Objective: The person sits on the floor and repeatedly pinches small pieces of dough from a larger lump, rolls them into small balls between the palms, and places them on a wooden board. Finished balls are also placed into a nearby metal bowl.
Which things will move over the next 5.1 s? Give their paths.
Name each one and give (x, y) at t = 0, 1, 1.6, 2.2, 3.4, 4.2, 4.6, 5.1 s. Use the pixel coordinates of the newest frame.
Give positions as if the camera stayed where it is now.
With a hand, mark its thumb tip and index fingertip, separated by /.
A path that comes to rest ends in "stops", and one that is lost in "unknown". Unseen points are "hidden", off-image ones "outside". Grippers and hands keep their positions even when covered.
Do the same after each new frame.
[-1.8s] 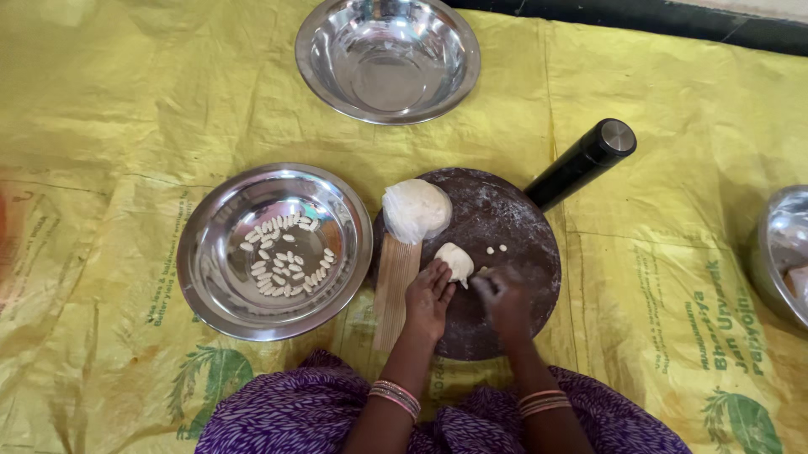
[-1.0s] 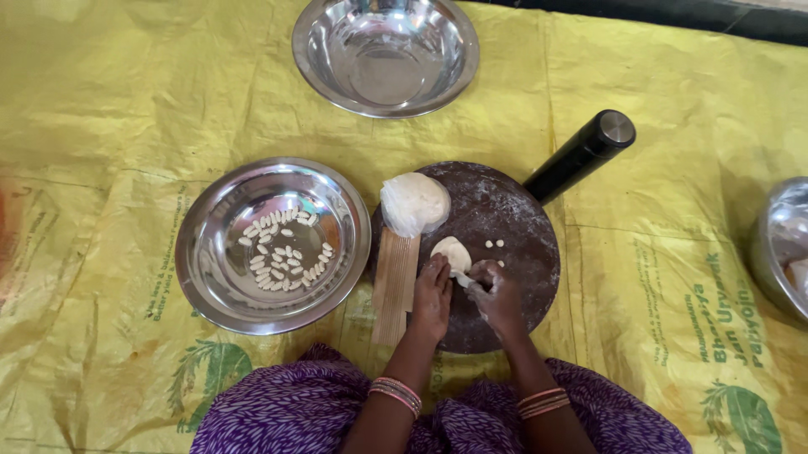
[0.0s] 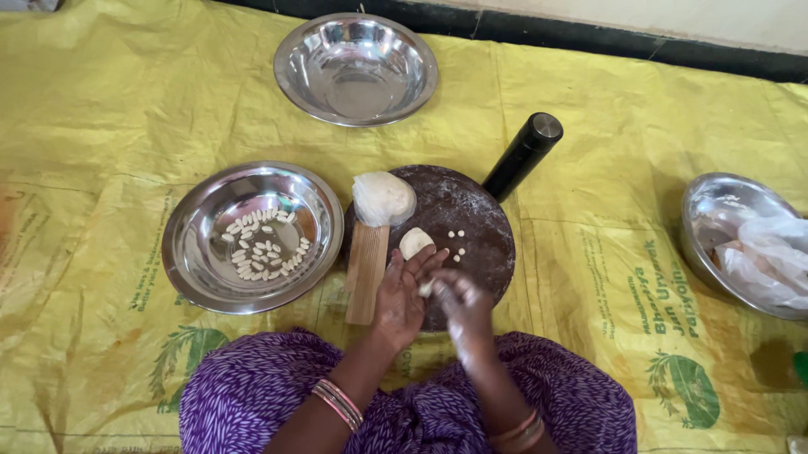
tiny dough ball: (425, 289) hidden (439, 284) (430, 270) (452, 263) (435, 266) (439, 268) hidden
left hand: (393, 250)/(435, 249) (443, 278)/(456, 288) (442, 283)/(439, 274) (428, 262)/(432, 267) (407, 251)/(413, 247) (432, 263)/(435, 261) (436, 267)/(435, 253) (349, 252)/(397, 230)
right hand: (435, 288)/(432, 279) (443, 250)/(442, 243) (456, 253)/(449, 246) (428, 276)/(432, 254) (461, 257)/(445, 263) (460, 264)/(442, 270) (443, 271)/(436, 267) (380, 327)/(383, 282)

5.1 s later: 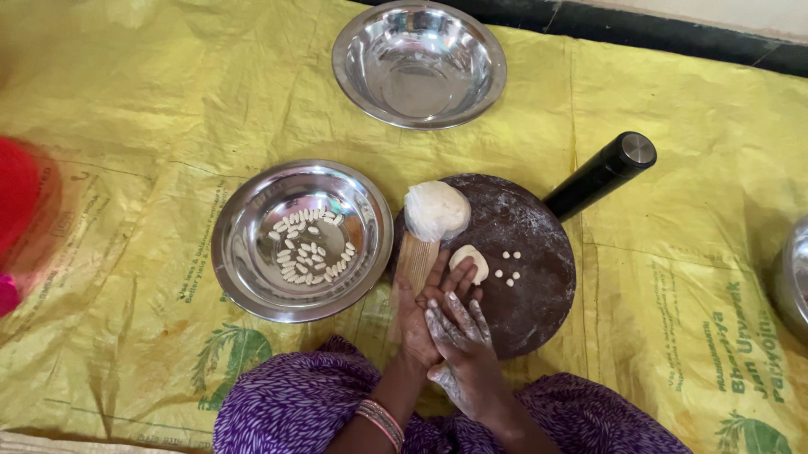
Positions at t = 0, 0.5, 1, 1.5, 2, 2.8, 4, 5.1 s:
tiny dough ball: hidden hidden hidden (448, 327) (497, 303) (498, 310) (480, 313) (496, 289)
left hand: (394, 277)/(448, 255) (400, 277)/(454, 278) (425, 293)/(489, 298) (392, 264)/(434, 246) (492, 302)/(499, 295) (497, 312)/(501, 300) (452, 298)/(453, 280) (435, 286)/(439, 288)
right hand: (424, 368)/(430, 316) (446, 321)/(434, 299) (451, 314)/(446, 290) (450, 334)/(448, 324) (503, 310)/(498, 306) (506, 312)/(508, 289) (486, 315)/(489, 310) (495, 289)/(493, 286)

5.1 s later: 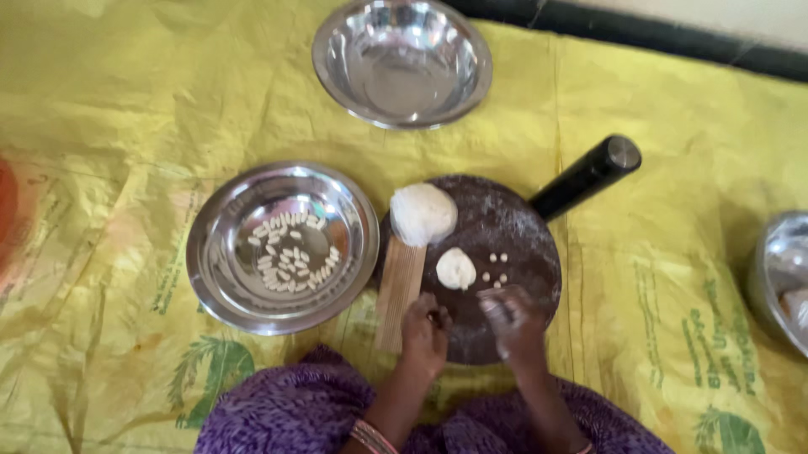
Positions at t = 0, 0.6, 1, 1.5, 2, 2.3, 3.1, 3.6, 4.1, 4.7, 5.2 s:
small dough lump: (456, 269) (456, 269) (456, 269) (456, 274) (457, 269) (458, 271) (455, 274) (454, 274) (454, 270) (461, 288) (458, 280)
tiny dough ball: (486, 298) (496, 293) (493, 276) stops
left hand: (424, 294)/(429, 296) (437, 293)/(459, 294) (426, 298)/(447, 305) (411, 291)/(430, 286) (432, 290)/(440, 287) (437, 284)/(455, 288) (450, 291)/(449, 287) (437, 291)/(440, 290) (422, 285)/(444, 274) (426, 290)/(453, 300) (432, 287)/(474, 291)
right hand: (486, 299)/(483, 296) (501, 298)/(500, 289) (450, 334)/(447, 323) (471, 292)/(470, 280) (467, 293)/(468, 282) (465, 298)/(466, 289) (467, 310)/(470, 301) (466, 300)/(471, 294) (466, 295)/(468, 289) (472, 299)/(475, 291) (467, 303)/(467, 288)

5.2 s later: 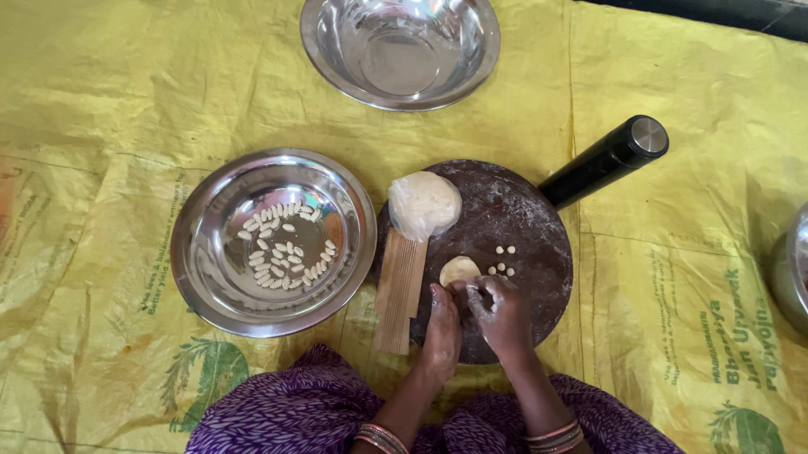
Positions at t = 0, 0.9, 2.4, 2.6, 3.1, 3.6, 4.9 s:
left hand: (431, 284)/(477, 284) (393, 271)/(445, 252) (404, 283)/(468, 269) (441, 293)/(472, 285) (386, 289)/(423, 304) (442, 293)/(456, 293) (399, 280)/(466, 261)
right hand: (470, 296)/(470, 281) (450, 322)/(451, 315) (436, 323)/(444, 315) (444, 308)/(452, 301) (475, 295)/(480, 291) (463, 292)/(466, 289) (452, 379)/(439, 356)

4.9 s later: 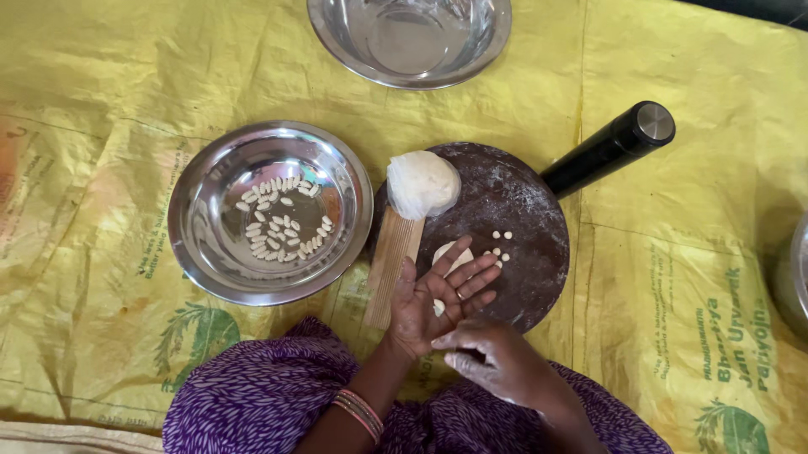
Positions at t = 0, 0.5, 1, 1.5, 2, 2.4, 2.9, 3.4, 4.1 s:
tiny dough ball: (438, 306) (430, 307) (455, 296) (442, 294) (419, 300) (425, 304) (438, 301) stops
left hand: (400, 254)/(469, 240) (388, 251)/(462, 229) (400, 256)/(477, 241) (395, 252)/(472, 238) (375, 251)/(445, 224) (392, 252)/(459, 228) (400, 251)/(469, 232) (382, 249)/(453, 223) (374, 253)/(450, 226)
right hand: (446, 356)/(435, 333) (432, 398)/(436, 316) (439, 360)/(460, 312) (424, 381)/(444, 304) (411, 404)/(433, 291) (413, 396)/(435, 304) (428, 374)/(446, 292) (421, 377)/(444, 289) (429, 380)/(456, 284)

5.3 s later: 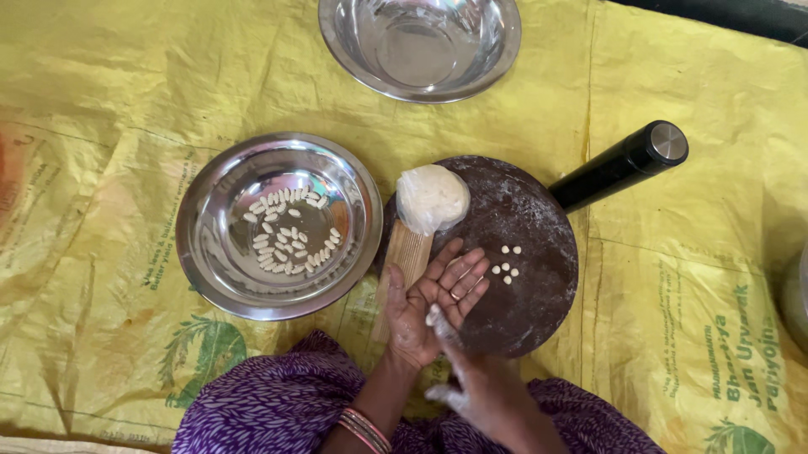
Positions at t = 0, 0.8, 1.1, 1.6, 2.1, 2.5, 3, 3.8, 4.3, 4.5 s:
tiny dough ball: (431, 319) (429, 313) (433, 314) (431, 328) (457, 300) (476, 280) (497, 257) stops
left hand: (385, 264)/(460, 243) (374, 270)/(446, 241) (385, 271)/(460, 249) (386, 278)/(462, 258) (415, 297)/(477, 297) (413, 290)/(455, 290) (406, 286)/(443, 286) (415, 295)/(448, 296) (422, 283)/(458, 278) (418, 284)/(455, 278)
right hand: (430, 380)/(441, 295) (432, 381)/(444, 306) (448, 383)/(461, 309) (445, 392)/(460, 328) (453, 389)/(445, 368) (536, 275)/(535, 272) (538, 268)/(542, 259) (479, 298)/(476, 281) (473, 305)/(468, 294) (470, 317)/(467, 307)

